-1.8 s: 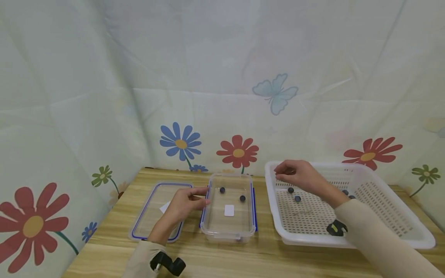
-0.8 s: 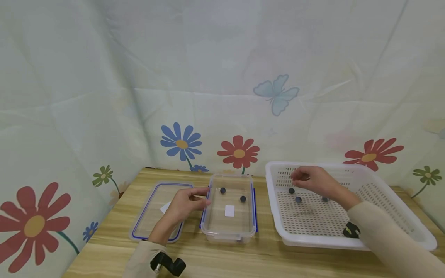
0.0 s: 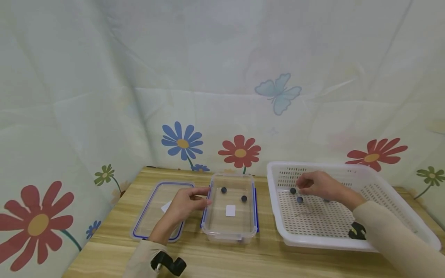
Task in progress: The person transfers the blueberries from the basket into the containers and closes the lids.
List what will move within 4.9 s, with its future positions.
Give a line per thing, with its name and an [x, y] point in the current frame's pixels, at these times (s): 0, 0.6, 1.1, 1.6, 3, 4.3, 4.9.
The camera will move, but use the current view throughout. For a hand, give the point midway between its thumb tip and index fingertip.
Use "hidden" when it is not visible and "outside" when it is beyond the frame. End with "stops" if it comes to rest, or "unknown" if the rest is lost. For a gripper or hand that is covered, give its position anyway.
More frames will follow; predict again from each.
light blue blueberry: [300, 199] [300, 199] [299, 198] [299, 199] [288, 180] [267, 174] [253, 181]
right hand: [291, 189] [292, 196] [292, 198] [292, 198] [281, 180] [263, 175] [249, 181]

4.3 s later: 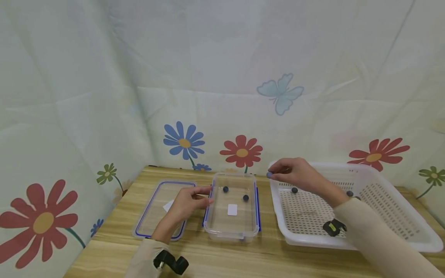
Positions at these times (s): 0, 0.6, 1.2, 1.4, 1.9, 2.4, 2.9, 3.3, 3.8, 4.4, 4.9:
light blue blueberry: [269, 175] [255, 181] [249, 186] [248, 189] [248, 191] [248, 193] [248, 194] [249, 208] stops
right hand: [264, 175] [251, 181] [245, 186] [243, 188] [243, 190] [244, 192] [244, 193] [244, 193] [243, 191] [254, 181] [265, 178]

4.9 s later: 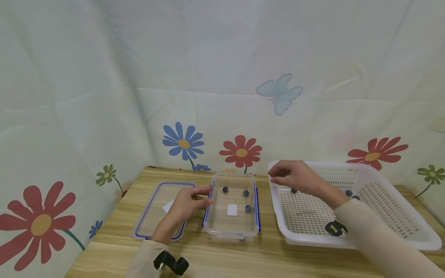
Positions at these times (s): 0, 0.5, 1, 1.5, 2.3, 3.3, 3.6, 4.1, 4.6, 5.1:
blueberry: [328, 197] [328, 197] [328, 197] [328, 197] [328, 197] [328, 197] [328, 197] [328, 198] [327, 198] [320, 191]
right hand: [265, 178] [277, 176] [288, 175] [296, 176] [309, 179] [316, 190] [317, 193] [320, 196] [319, 197] [312, 191]

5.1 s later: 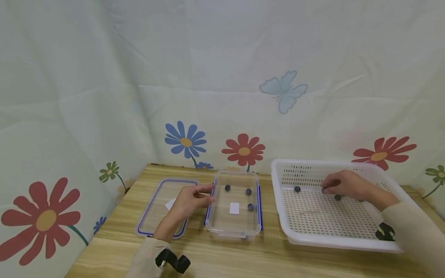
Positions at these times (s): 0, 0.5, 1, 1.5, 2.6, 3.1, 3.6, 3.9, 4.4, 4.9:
blueberry: [323, 191] [313, 184] [303, 176] [286, 174] [257, 185] [253, 187] [252, 190] [251, 191] [248, 238] [248, 238]
right hand: [315, 190] [304, 183] [296, 175] [280, 173] [252, 183] [249, 186] [248, 188] [247, 190] [247, 189] [261, 179]

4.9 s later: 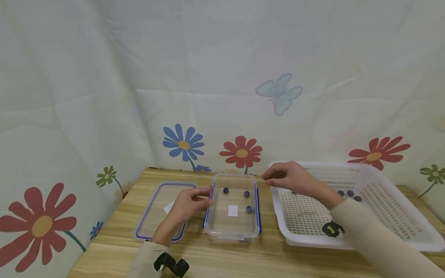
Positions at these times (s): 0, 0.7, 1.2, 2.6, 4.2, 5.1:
dark blueberry: [335, 198] [335, 198] [335, 198] [335, 198] [330, 192] [313, 181]
right hand: [259, 181] [282, 175] [296, 176] [324, 188] [322, 192] [306, 182]

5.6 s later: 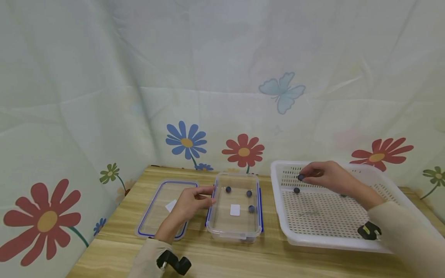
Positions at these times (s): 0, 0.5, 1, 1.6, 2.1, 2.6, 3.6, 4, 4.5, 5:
dark blueberry: [301, 177] [287, 176] [274, 181] [261, 183] [254, 187] [252, 189] [217, 225] stops
right hand: [295, 177] [281, 177] [269, 180] [257, 183] [250, 187] [248, 189] [259, 180] [273, 177] [284, 177] [289, 176]

